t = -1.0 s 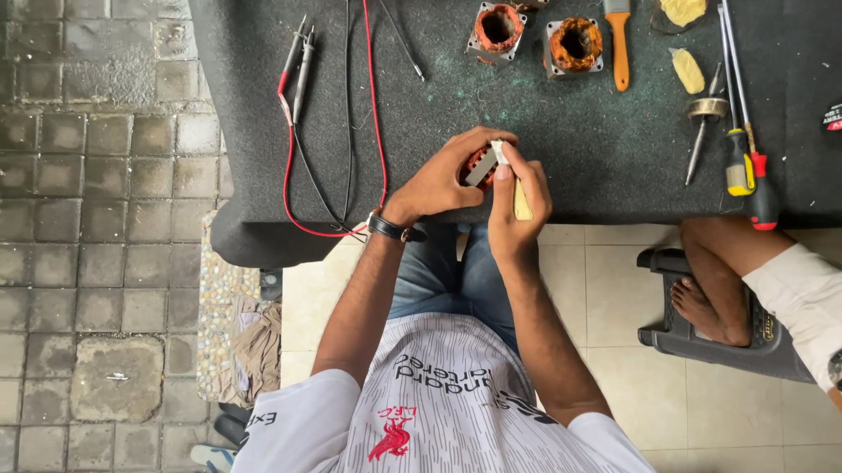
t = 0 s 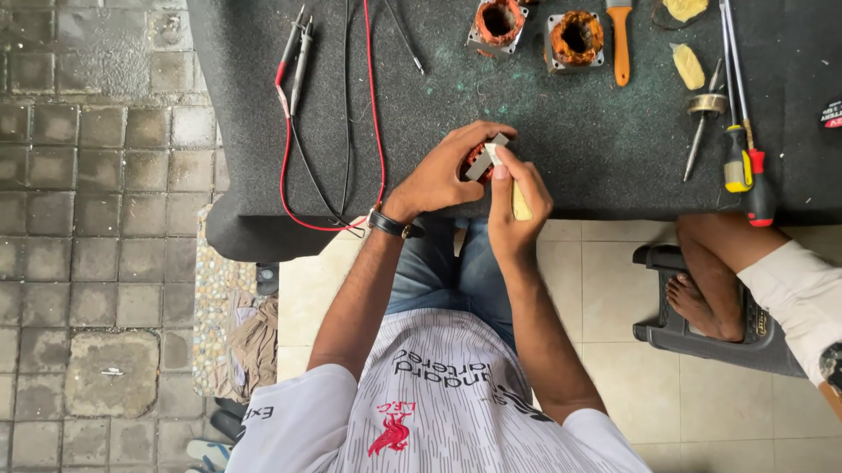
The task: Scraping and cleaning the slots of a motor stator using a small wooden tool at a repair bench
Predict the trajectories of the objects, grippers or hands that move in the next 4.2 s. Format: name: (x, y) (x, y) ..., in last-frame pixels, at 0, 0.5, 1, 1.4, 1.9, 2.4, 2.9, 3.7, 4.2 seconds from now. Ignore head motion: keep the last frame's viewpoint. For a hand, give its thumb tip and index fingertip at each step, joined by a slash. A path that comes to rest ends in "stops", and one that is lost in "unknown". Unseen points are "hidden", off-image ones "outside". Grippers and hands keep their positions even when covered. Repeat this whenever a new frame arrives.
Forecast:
scraping tool with pale wooden handle: (513, 187) (519, 178) (525, 188) (511, 203) (529, 180) (529, 190) (524, 196) (522, 186) (513, 205)
left hand: (479, 188)/(518, 127) (481, 193)/(517, 135) (482, 199)/(520, 145) (480, 195)/(518, 139) (485, 194)/(515, 138) (476, 196)/(514, 128) (478, 190)/(514, 141) stops
right hand: (502, 166)/(499, 147) (508, 156)/(507, 138) (516, 167)/(516, 147) (503, 186)/(504, 162) (520, 160)/(521, 138) (520, 172)/(521, 149) (515, 178)/(512, 157) (514, 168)/(511, 146) (506, 188)/(503, 165)

